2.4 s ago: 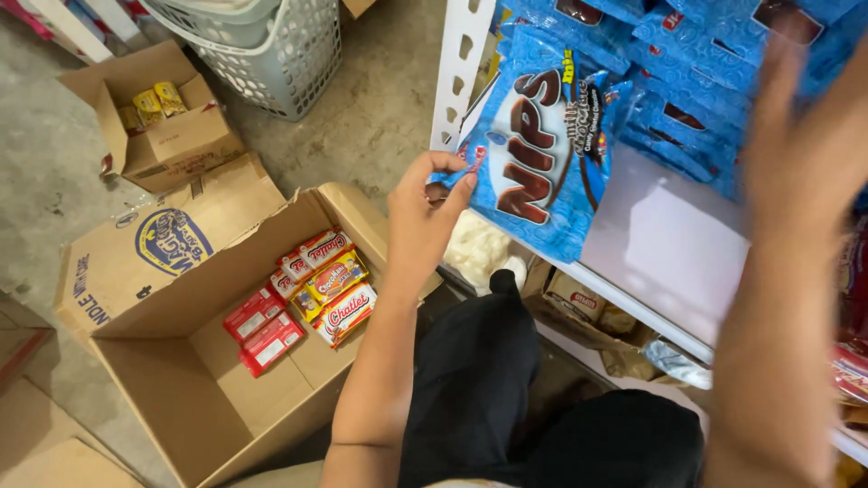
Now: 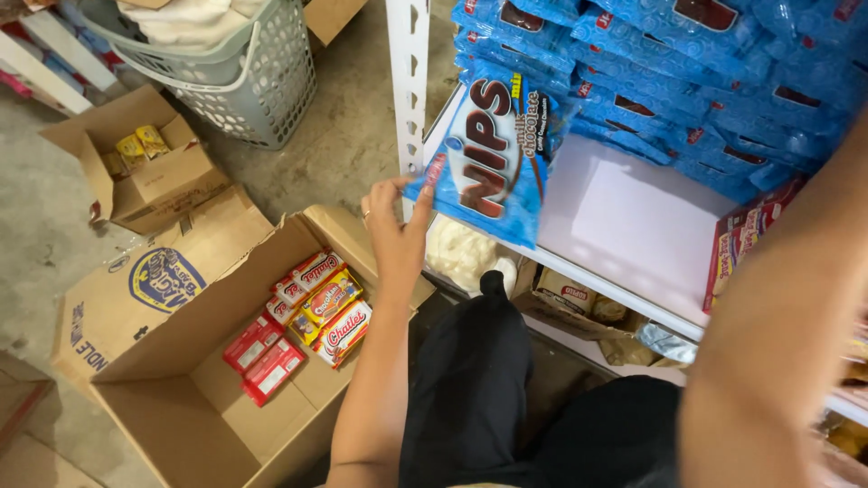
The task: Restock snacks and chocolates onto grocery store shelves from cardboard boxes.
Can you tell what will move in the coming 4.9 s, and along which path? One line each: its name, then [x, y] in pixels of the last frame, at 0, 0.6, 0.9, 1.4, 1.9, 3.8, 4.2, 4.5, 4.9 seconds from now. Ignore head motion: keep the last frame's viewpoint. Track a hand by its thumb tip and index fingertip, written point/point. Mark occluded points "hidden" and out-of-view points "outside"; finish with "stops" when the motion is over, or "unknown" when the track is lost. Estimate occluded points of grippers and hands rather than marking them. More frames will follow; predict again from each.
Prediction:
blue Nips chocolate bag: [491, 149] [599, 174] hidden hidden hidden hidden hidden hidden hidden
blue Nips chocolate bag: hidden [462, 159] [471, 160] [486, 163] [477, 164] hidden hidden hidden hidden
left hand: [429, 193]/[413, 181] [460, 263]/[458, 228] [435, 200]/[408, 180] [439, 208]/[427, 204] [440, 212]/[429, 192] [452, 247]/[426, 206] [487, 264]/[470, 222] [663, 390]/[664, 343] outside
right hand: [843, 76]/[829, 69] [646, 235]/[700, 127] [710, 181]/[737, 57] [664, 104]/[651, 71] unknown

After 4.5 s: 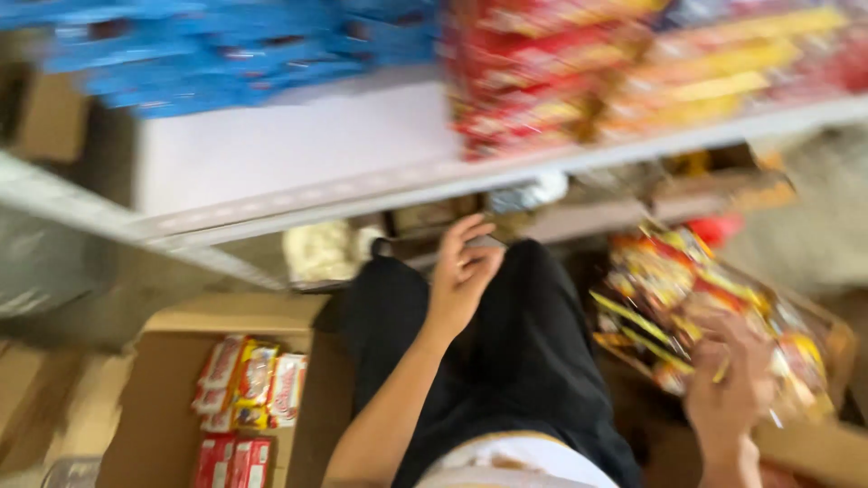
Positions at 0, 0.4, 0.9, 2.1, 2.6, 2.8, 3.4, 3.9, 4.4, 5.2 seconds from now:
red Beng-Beng chocolate box: hidden hidden outside outside [452, 309] [363, 249] [335, 163] [337, 114] [347, 101] [356, 106]
left hand: [491, 255]/[472, 216] [723, 368]/[731, 334] [629, 378]/[629, 360] [684, 360]/[683, 340] [393, 340]/[390, 275] [326, 306]/[289, 245] [324, 234]/[267, 188] [315, 177]/[269, 139] [328, 158]/[296, 125] [363, 160]/[315, 123]
right hand: [707, 335]/[703, 326] outside outside [791, 447]/[818, 423] [526, 338]/[538, 298] [429, 325]/[443, 249] [408, 205]/[417, 172] [416, 152]/[424, 137] [422, 134]/[429, 130] [454, 161]/[458, 135]

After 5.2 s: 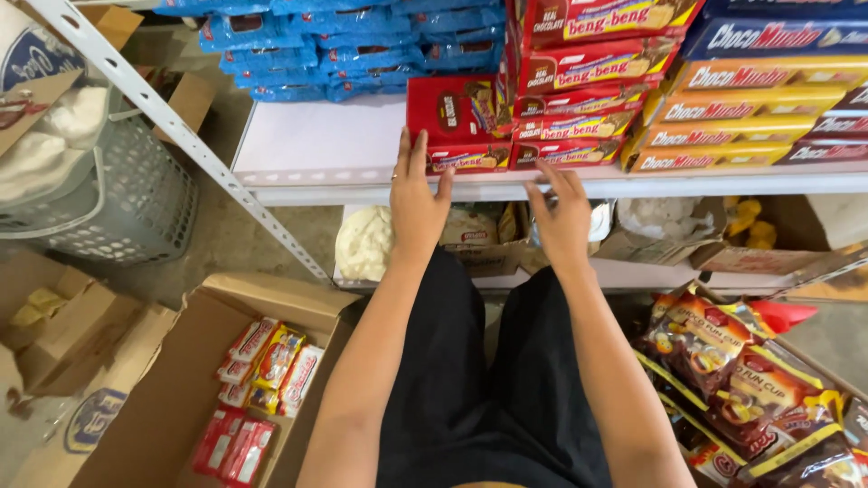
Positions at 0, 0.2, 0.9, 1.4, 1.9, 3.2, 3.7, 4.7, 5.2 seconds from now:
red Beng-Beng chocolate box: hidden hidden hidden outside outside [467, 243] [419, 187] [429, 122] [428, 98]
left hand: [452, 168]/[423, 129] [448, 174]/[424, 131] [507, 245]/[498, 208] [633, 362]/[640, 332] [629, 385]/[644, 359] [427, 308]/[398, 247] [385, 241]/[353, 198] [397, 168]/[369, 129] [411, 148]/[377, 106]
right hand: [529, 185]/[538, 165] [514, 191]/[529, 160] [651, 363]/[649, 327] outside outside [525, 308]/[550, 250] [491, 242]/[502, 200] [476, 179]/[474, 124] [477, 159]/[475, 110]

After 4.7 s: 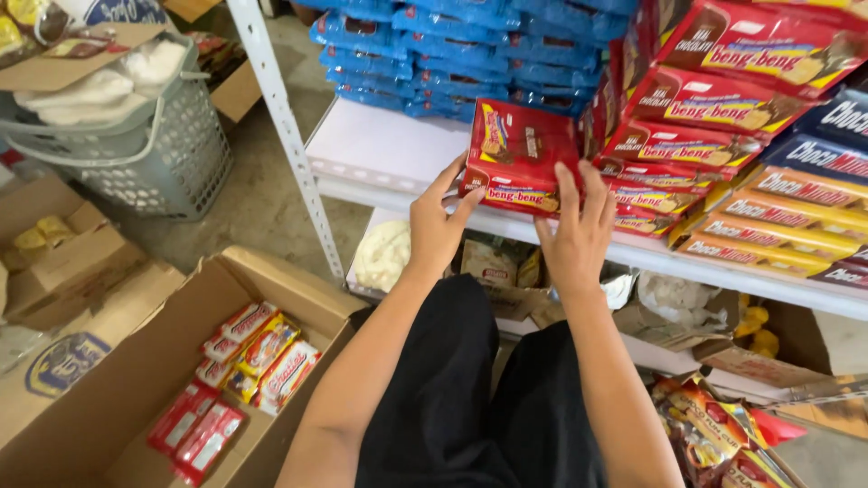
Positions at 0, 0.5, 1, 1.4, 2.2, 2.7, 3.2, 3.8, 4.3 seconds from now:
red Beng-Beng chocolate box: [536, 170] [536, 170] [536, 170] [528, 198] [520, 201] [522, 200] [519, 199] [526, 202] [531, 206]
red Beng-Beng chocolate box: [523, 155] [523, 134] [527, 132] [530, 136] [530, 137] [532, 137] [529, 135] [535, 139] [535, 145]
left hand: [483, 188]/[465, 148] [492, 173]/[474, 130] [491, 180]/[468, 143] [488, 181]/[472, 151] [479, 179]/[472, 161] [470, 178]/[467, 165] [468, 172]/[466, 159] [477, 181]/[476, 167] [492, 193]/[479, 169]
right hand: [546, 216]/[564, 166] [547, 199]/[563, 154] [558, 225]/[573, 202] [555, 232]/[577, 209] [561, 225]/[569, 213] [564, 231]/[575, 214] [554, 217]/[570, 195] [563, 226]/[576, 206] [561, 222]/[577, 203]

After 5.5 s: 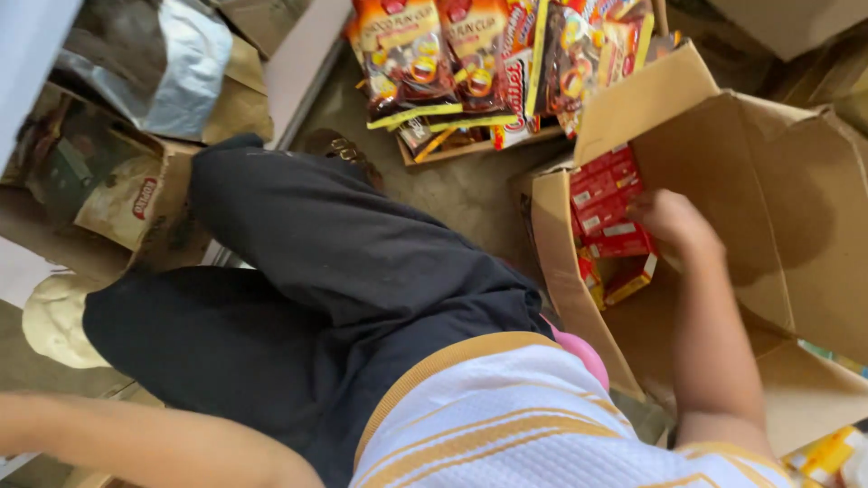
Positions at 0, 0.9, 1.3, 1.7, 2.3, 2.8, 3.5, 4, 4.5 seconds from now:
red Beng-Beng chocolate box: hidden [580, 264] [582, 251] [586, 234] [591, 207] [575, 180] [342, 218] [306, 226] [283, 224]
red Beng-Beng chocolate box: [620, 240] [620, 240] [620, 240] [620, 240] [620, 240] [620, 240] [620, 240] [642, 219] [634, 233]
right hand: [629, 218]/[633, 207] [579, 242]/[582, 244] [564, 222]/[578, 209] [556, 208]/[578, 197] [581, 219]/[607, 192] [658, 208]/[655, 147] [640, 222]/[645, 221] [603, 195]/[640, 194] [594, 198]/[584, 201]

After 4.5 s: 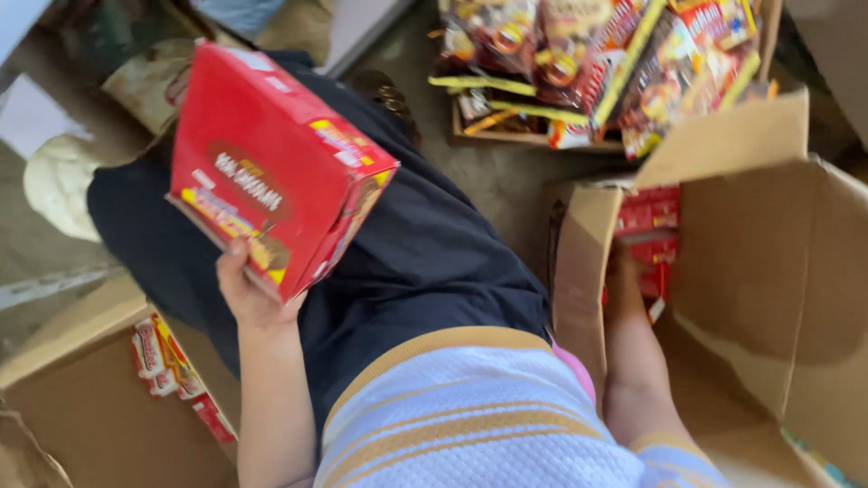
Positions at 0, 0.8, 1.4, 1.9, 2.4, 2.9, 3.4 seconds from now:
red Beng-Beng chocolate box: [275, 169] [224, 183] [113, 374] [96, 394] [66, 402] outside outside
red Beng-Beng chocolate box: [648, 278] [487, 328] outside outside outside outside hidden
left hand: [231, 244]/[248, 197] [202, 265]/[204, 222] [101, 425]/[98, 362] [97, 437]/[96, 377] [84, 441]/[72, 391] outside outside

